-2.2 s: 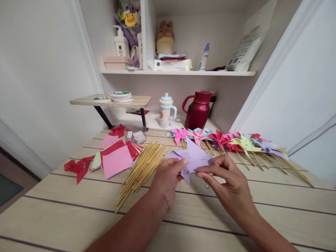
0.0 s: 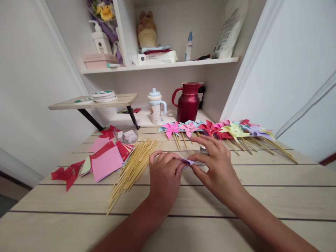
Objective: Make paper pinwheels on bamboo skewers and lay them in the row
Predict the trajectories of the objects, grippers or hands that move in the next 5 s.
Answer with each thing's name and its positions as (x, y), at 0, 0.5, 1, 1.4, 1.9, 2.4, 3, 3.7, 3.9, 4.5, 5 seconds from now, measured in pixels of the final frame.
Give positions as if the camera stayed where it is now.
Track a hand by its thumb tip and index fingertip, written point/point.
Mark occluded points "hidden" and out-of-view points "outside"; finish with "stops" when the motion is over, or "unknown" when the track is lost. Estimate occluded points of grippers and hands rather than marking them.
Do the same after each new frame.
lavender paper pinwheel: (186, 161) (193, 154) (191, 153) (191, 153) (190, 154) (171, 152) (172, 152) (178, 152) (179, 151) (183, 153) (182, 153)
left hand: (182, 162)/(187, 167) (179, 151)/(158, 133) (193, 160)/(190, 153) (192, 159)/(187, 154) (189, 158)/(185, 158) (170, 151)/(169, 152) (168, 151)/(169, 150) (177, 153)/(177, 157) (179, 154)/(179, 156) (183, 156)/(181, 158) (182, 155)/(182, 161)
right hand: (193, 161)/(189, 163) (194, 156)/(191, 157) (190, 157)/(190, 157) (191, 158)/(190, 157) (189, 159)/(191, 161) (196, 150)/(196, 143) (190, 162)/(182, 153) (189, 162)/(186, 161) (189, 160)/(187, 161) stops

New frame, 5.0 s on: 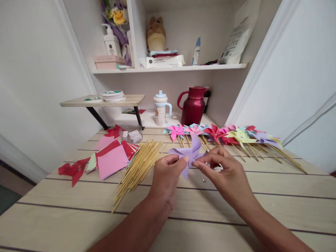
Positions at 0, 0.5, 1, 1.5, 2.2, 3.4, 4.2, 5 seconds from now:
lavender paper pinwheel: (190, 155) (192, 156) (193, 156) (194, 156) (194, 157) (195, 156) (198, 158) (201, 154)
left hand: (190, 157)/(190, 163) (190, 160)/(189, 167) (192, 160)/(191, 169) (193, 160)/(191, 166) (194, 161)/(191, 164) (195, 160)/(194, 168) (194, 162)/(194, 169) (196, 160)/(192, 156)
right hand: (195, 162)/(197, 164) (194, 165)/(193, 146) (191, 164)/(191, 165) (193, 162)/(191, 166) (193, 163)/(191, 164) (193, 163)/(188, 160) (196, 161)/(194, 160) (199, 157)/(197, 155)

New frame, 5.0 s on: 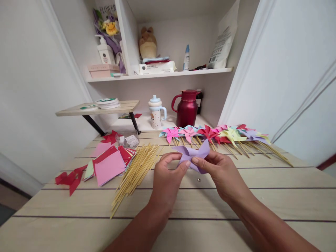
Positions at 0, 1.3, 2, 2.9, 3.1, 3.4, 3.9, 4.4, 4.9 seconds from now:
lavender paper pinwheel: (193, 155) (177, 156) (190, 162) (187, 161) (186, 160) (186, 158) (190, 160) (188, 160) (178, 155)
left hand: (188, 161)/(185, 158) (176, 157)/(176, 159) (190, 164)/(190, 165) (187, 163)/(187, 165) (184, 162)/(185, 165) (186, 160)/(185, 164) (189, 163)/(186, 165) (187, 162)/(185, 166) (177, 158)/(176, 164)
right hand: (191, 158)/(190, 157) (203, 146)/(200, 147) (195, 163)/(194, 163) (195, 156)/(194, 160) (202, 147)/(198, 146) (197, 155)/(194, 146) (194, 160)/(199, 164) (194, 157)/(199, 164) (199, 150)/(198, 156)

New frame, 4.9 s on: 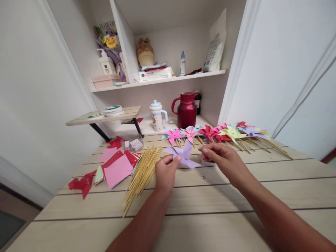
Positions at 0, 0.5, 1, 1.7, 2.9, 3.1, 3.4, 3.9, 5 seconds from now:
small metal thumbtack: (203, 177) (203, 177) (203, 177) (202, 177) hidden hidden hidden hidden (197, 174)
right hand: (202, 149)/(202, 154) (212, 176)/(209, 175) (207, 175)/(205, 177) (205, 175)/(205, 178) (206, 187)/(207, 185) (204, 188)/(207, 183) (201, 184)/(206, 181) (198, 180)/(205, 176) (198, 176)/(201, 174)

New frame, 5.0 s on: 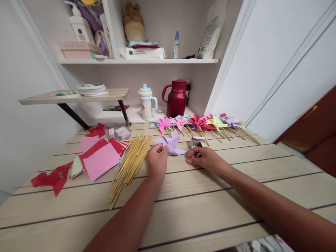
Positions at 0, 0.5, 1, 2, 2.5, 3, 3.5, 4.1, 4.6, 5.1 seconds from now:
lavender paper pinwheel: (171, 144) (171, 144) (171, 144) (172, 145) (167, 141) (172, 141) (177, 142) (178, 143) (180, 143) (181, 144)
small metal thumbtack: (186, 160) (185, 159) (186, 160) (187, 159) (188, 148) (182, 146) (181, 149) stops
left hand: (170, 146)/(168, 152) (169, 146)/(168, 150) (170, 147)/(168, 152) (170, 147)/(167, 153) (165, 144)/(164, 148) (170, 144)/(169, 147) (176, 147)/(175, 150) (175, 147)/(176, 150) (177, 148)/(178, 150) (178, 149)/(179, 151)
right hand: (187, 162)/(189, 160) (187, 162)/(187, 161) (187, 162)/(186, 159) (186, 161)/(189, 162) (187, 147)/(189, 149) (183, 144)/(183, 147) (182, 149)/(183, 152) (184, 148)/(185, 152) stops

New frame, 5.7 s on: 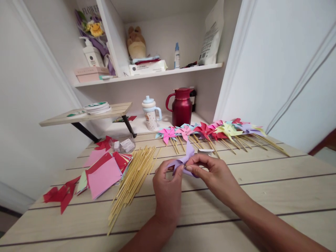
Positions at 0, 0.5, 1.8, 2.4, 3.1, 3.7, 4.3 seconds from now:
lavender paper pinwheel: (184, 161) (185, 161) (190, 165) (196, 176) (201, 179) (203, 181) (199, 175)
left hand: (181, 166)/(180, 165) (182, 165)/(181, 165) (183, 168)/(186, 169) (187, 172)/(193, 173) (184, 176)/(196, 176) (184, 177)/(198, 177) (186, 172)/(194, 172)
right hand: (187, 165)/(188, 169) (187, 166)/(189, 169) (190, 162)/(196, 139) (196, 168)/(193, 166) (203, 173)/(199, 168) (204, 173)/(204, 164) (201, 168)/(199, 168)

